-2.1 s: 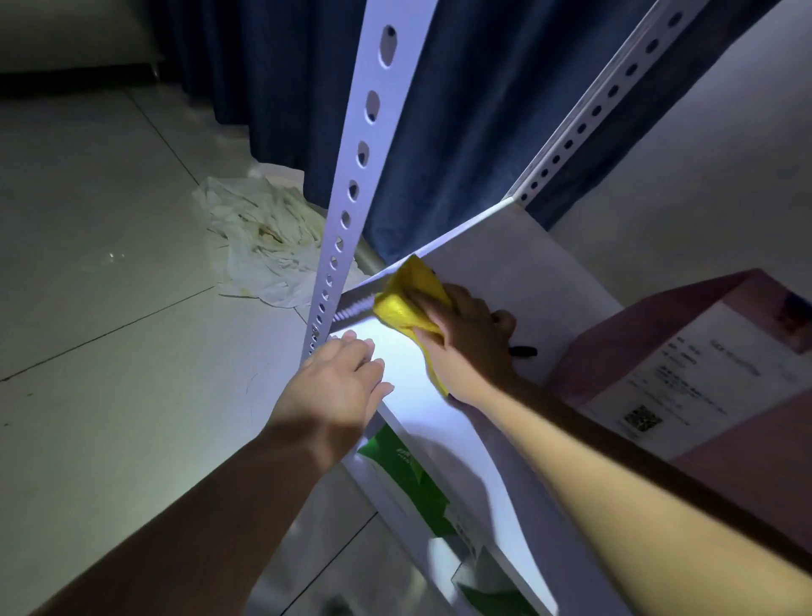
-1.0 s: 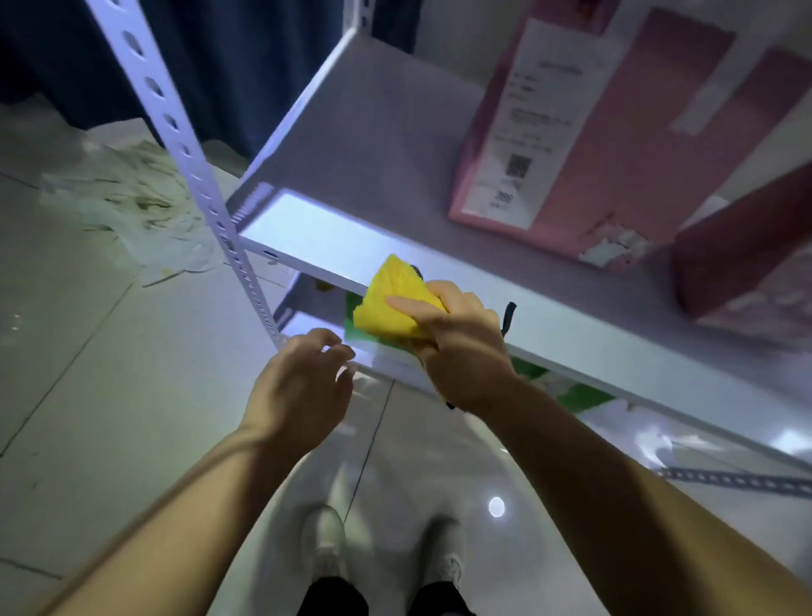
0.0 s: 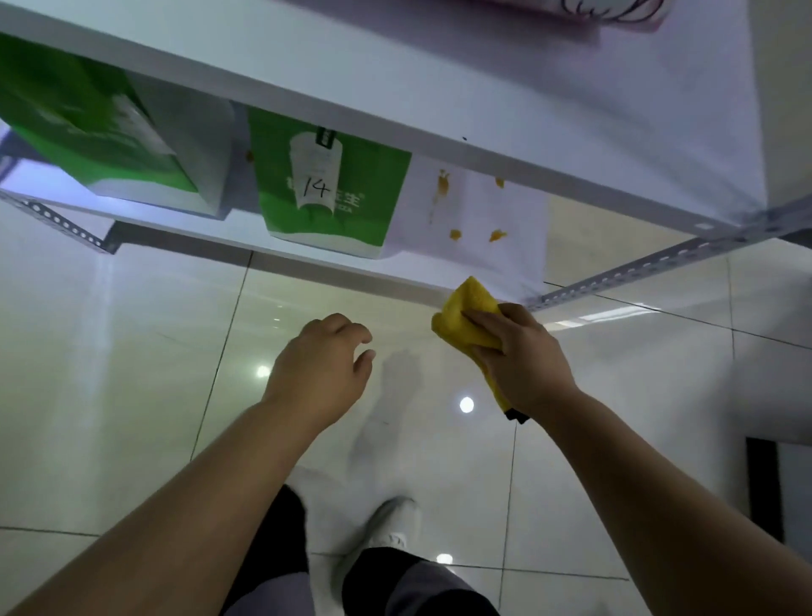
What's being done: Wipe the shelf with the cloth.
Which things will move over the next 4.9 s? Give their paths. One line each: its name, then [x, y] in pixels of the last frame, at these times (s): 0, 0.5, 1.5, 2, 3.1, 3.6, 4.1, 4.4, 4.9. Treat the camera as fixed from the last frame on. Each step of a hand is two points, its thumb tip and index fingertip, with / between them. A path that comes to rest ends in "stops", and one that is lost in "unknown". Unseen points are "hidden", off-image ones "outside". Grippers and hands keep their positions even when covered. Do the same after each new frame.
yellow cloth with black trim: [471, 328] [471, 287] [481, 228] [474, 220] [485, 217] [466, 199] [444, 175] [431, 228] [467, 210]
left hand: [371, 344]/[368, 330] [403, 296]/[399, 284] [427, 273]/[429, 271] [423, 273]/[426, 271] [438, 276]/[426, 268] [432, 286]/[417, 278] [426, 280]/[421, 273] stops
right hand: [470, 342]/[467, 308] [472, 301]/[470, 275] [479, 242]/[485, 216] [474, 232]/[475, 206] [489, 228]/[491, 200] [468, 203]/[470, 179] [445, 178]/[446, 151] [439, 233]/[430, 210] [469, 216]/[473, 190]

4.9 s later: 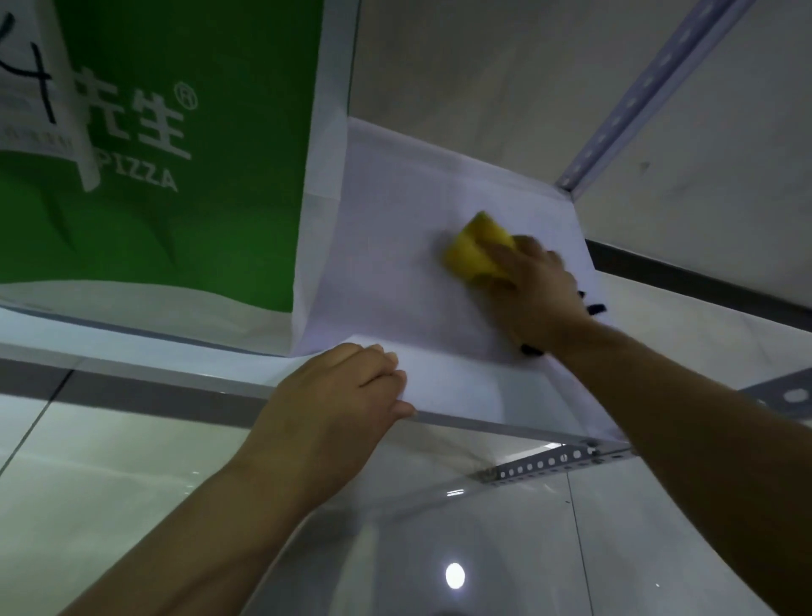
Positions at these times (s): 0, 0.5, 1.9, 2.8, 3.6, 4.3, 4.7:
yellow cloth with black trim: [480, 254] [562, 289] [515, 361] [515, 361] [504, 341] outside outside
green pizza bag marked 14: [159, 165] [159, 165] [165, 51] [393, 51] [379, 64] stops
left hand: [408, 399]/[391, 389] [414, 408]/[391, 400] [0, 248]/outside [236, 195]/[237, 178] [281, 294]/[265, 241] outside outside
right hand: [479, 271]/[480, 228] [559, 329]/[571, 276] [271, 267]/[299, 235] [428, 204]/[461, 186] [461, 335]/[496, 291] [33, 306]/[54, 217] [71, 193]/[93, 152]

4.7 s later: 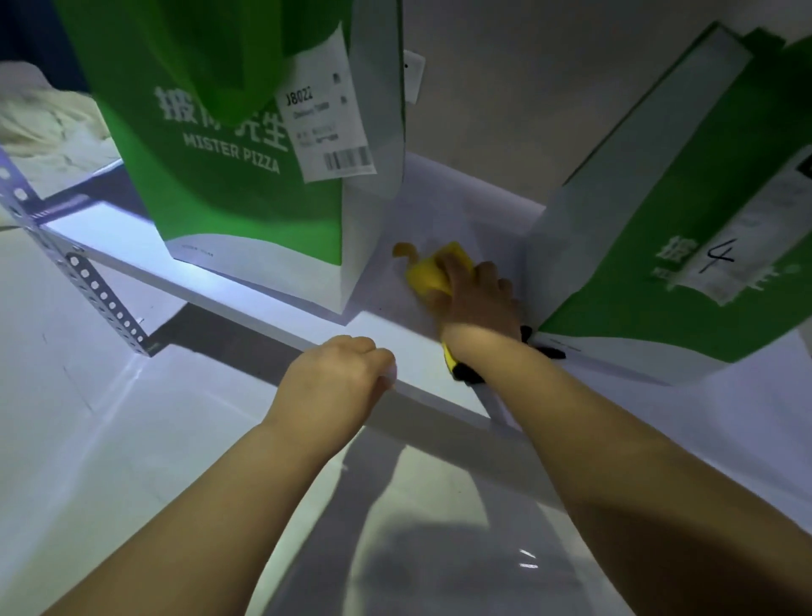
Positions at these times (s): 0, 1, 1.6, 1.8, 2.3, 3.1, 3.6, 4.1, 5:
yellow cloth with black trim: [439, 279] [401, 257] [405, 311] [442, 357] [501, 401] [448, 346] [448, 346] [448, 346] [372, 334]
green pizza bag with J8022 label: [254, 140] [254, 140] [254, 140] [254, 140] [254, 140] [230, 100] [380, 95] [450, 112] [430, 128]
left hand: [388, 372]/[383, 376] [368, 368]/[386, 364] [369, 402]/[384, 377] [380, 399]/[384, 383] [408, 393]/[398, 365] [148, 210]/[89, 149] [252, 185]/[256, 169] [327, 192]/[329, 176] [255, 305]/[254, 296]
right hand: [440, 287]/[447, 257] [408, 263]/[407, 243] [405, 323]/[402, 296] [438, 351]/[427, 322] [490, 338]/[483, 310] [289, 230]/[339, 193] [424, 213]/[448, 194] [471, 229]/[512, 202] [367, 355]/[376, 312]

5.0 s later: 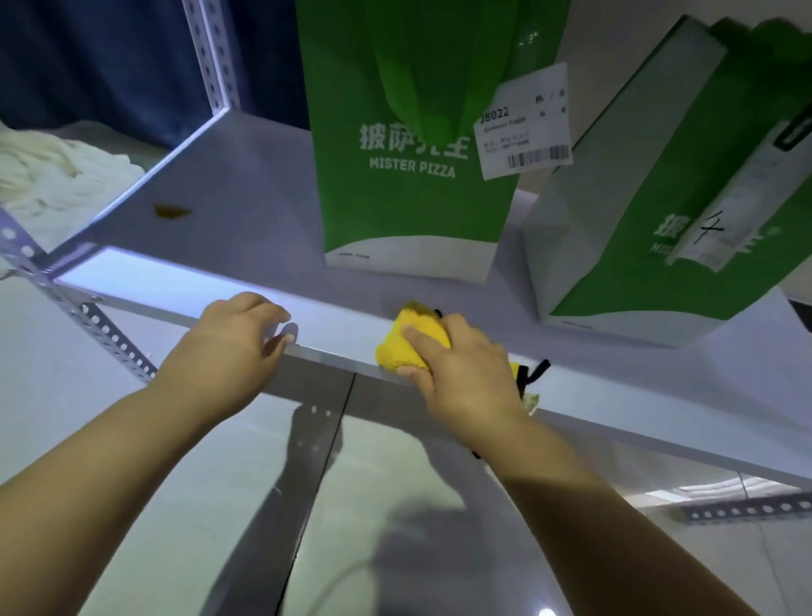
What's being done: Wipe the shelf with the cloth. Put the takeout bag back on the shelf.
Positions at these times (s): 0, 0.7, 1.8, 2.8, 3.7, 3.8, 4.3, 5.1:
yellow cloth with black trim: [416, 343] [176, 259] [140, 179] [129, 238] hidden hidden hidden hidden
left hand: [287, 329]/[283, 320] [145, 291]/[145, 293] [149, 299]/[148, 301] [135, 305]/[137, 307] unknown
right hand: [401, 361]/[401, 318] [222, 273]/[232, 228] [188, 194]/[181, 169] [188, 257]/[177, 231] unknown

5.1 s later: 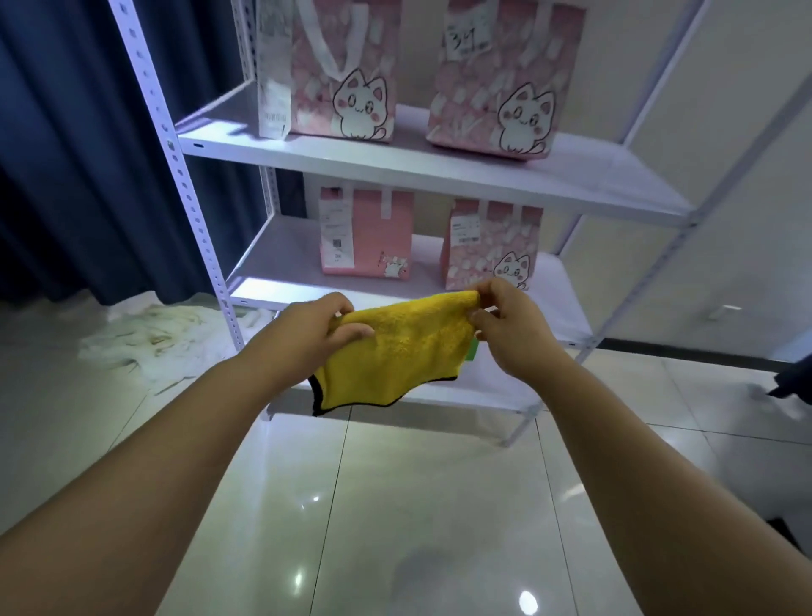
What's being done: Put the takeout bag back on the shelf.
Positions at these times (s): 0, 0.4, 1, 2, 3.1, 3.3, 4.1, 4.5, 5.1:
yellow cloth with black trim: [396, 348] [467, 306] [570, 308] [511, 287] [728, 156] [739, 139] [675, 152] [673, 144] [638, 161]
left hand: [370, 326]/[349, 327] [444, 269]/[409, 278] [541, 249]/[538, 243] [498, 213]/[507, 213] [648, 122]/[645, 127] [657, 101]/[658, 102] [614, 177]/[623, 169] [617, 151]/[620, 141] [601, 159]/[601, 158]
right hand: [471, 307]/[463, 300] [502, 294]/[516, 274] [554, 256]/[579, 233] [563, 285]/[581, 274] [740, 139]/[727, 150] [747, 116]/[736, 123] [691, 180]/[684, 181] [686, 151]/[679, 150] [642, 168]/[643, 164]

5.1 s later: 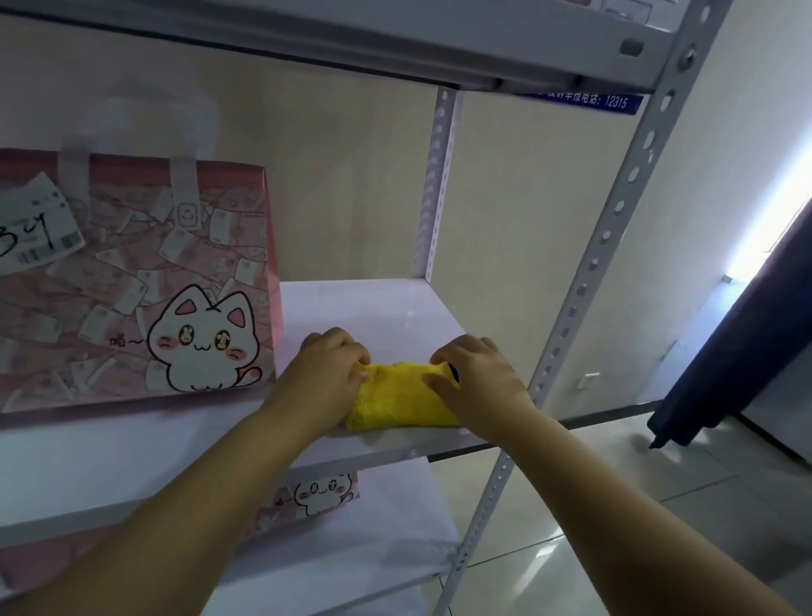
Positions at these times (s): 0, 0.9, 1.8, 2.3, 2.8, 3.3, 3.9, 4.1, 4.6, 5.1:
yellow cloth with black trim: [401, 395] [421, 395] [416, 375] [416, 375] [416, 375] [416, 375] [416, 375] [416, 375] [416, 375] hidden
left hand: [364, 365]/[367, 358] [403, 426]/[406, 393] unknown
right hand: [425, 370]/[429, 354] [463, 399]/[448, 377] outside outside outside unknown

